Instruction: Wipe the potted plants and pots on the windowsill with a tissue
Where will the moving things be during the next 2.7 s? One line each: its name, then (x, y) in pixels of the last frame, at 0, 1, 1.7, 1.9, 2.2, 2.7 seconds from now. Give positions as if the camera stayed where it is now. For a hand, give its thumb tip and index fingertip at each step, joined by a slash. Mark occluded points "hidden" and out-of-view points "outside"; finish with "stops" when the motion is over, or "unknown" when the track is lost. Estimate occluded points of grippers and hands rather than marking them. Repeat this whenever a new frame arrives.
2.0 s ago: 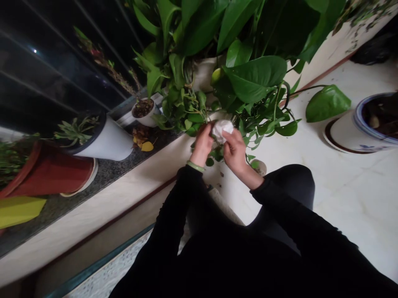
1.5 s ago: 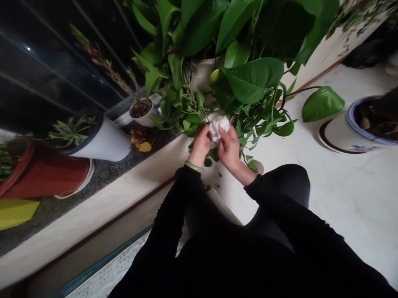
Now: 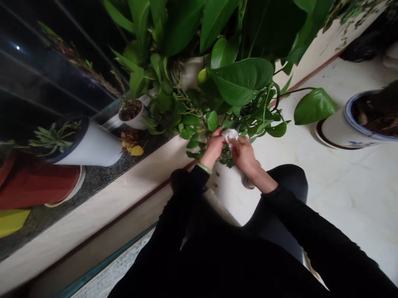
crumpled white tissue: (229, 135) (240, 127) (233, 124) (230, 147) (239, 124) (232, 137)
left hand: (231, 135)/(228, 130) (229, 128)/(227, 127) (224, 127)/(225, 126) (221, 126)/(225, 126) (221, 127)/(225, 125) (216, 150)/(223, 147)
right hand: (234, 145)/(223, 138) (242, 137)/(235, 128) (233, 135)/(228, 127) (232, 158)/(224, 149) (238, 139)/(232, 129) (231, 147)/(224, 141)

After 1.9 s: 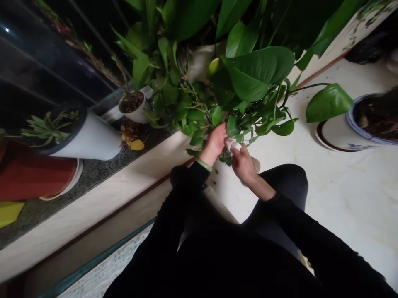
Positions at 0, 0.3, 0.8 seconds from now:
crumpled white tissue: (233, 145) (243, 121) (237, 134)
left hand: (225, 123)/(229, 123) (225, 123)/(230, 122) (219, 147)/(226, 144)
right hand: (235, 155)/(226, 147) (242, 136)/(236, 127) (235, 145)/(228, 138)

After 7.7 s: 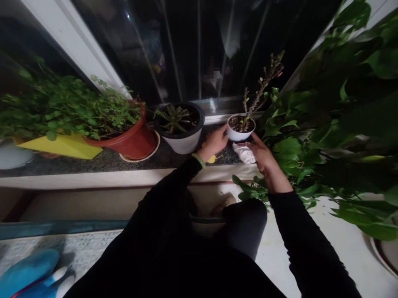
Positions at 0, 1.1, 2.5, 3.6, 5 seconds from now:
crumpled white tissue: (244, 153) (240, 168) (228, 168) (200, 115) (204, 111)
pile of dry brown and yellow leaves: (213, 157) (221, 144) (215, 144) (201, 150) (201, 150)
right hand: (243, 142)/(247, 131) (239, 155)/(236, 152) (228, 163)/(231, 163) (208, 124)/(195, 114) (211, 114)/(197, 113)

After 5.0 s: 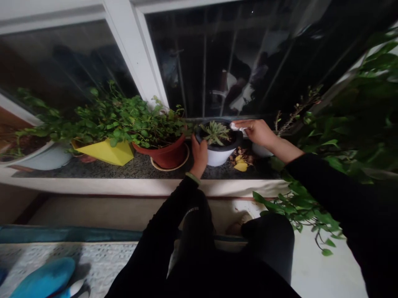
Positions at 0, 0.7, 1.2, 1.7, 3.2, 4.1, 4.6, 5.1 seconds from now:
crumpled white tissue: (237, 127) (237, 124) (224, 146) (240, 140) (189, 145) (209, 185) (208, 153) (237, 143)
right hand: (244, 130)/(230, 128) (241, 128)/(233, 127) (225, 146)/(220, 150) (242, 145)/(233, 143) (195, 142)/(187, 144) (211, 187)/(204, 177) (233, 144)/(240, 140) (234, 148)/(237, 153)

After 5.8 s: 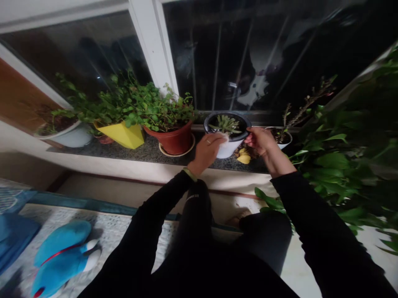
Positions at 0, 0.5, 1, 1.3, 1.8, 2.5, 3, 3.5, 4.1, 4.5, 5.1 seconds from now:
crumpled white tissue: (223, 137) (260, 136) (245, 139) (250, 138) (211, 128) (213, 123) (217, 122) (213, 126) (221, 120) (211, 121) (214, 121)
left hand: (220, 142)/(227, 141) (256, 134)/(260, 135) (243, 142)/(250, 139) (249, 142)/(256, 139) (203, 131)/(214, 126) (209, 123)/(218, 121) (214, 120)/(219, 120) (208, 131)/(216, 127) (205, 124)/(207, 110) (211, 126)/(207, 116) (213, 127)/(209, 117)
right hand: (243, 128)/(249, 133) (250, 125)/(257, 128) (247, 123)/(257, 129) (247, 124)/(256, 129) (249, 126)/(257, 130) (248, 125)/(258, 129) (248, 125)/(258, 130) (248, 126)/(258, 128) (218, 114)/(215, 111) (208, 124)/(205, 122) (206, 123)/(205, 122)

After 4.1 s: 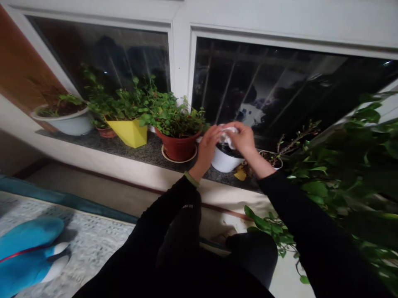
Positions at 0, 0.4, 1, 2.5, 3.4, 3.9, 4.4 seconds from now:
crumpled white tissue: (228, 136) (218, 135) (220, 135) (249, 136) (252, 139) (256, 144) (226, 162)
right hand: (226, 130)/(224, 127) (214, 137)/(212, 134) (212, 136)/(211, 134) (241, 132)/(242, 132) (242, 136)/(245, 137) (250, 139)/(250, 139) (231, 153)/(228, 153)

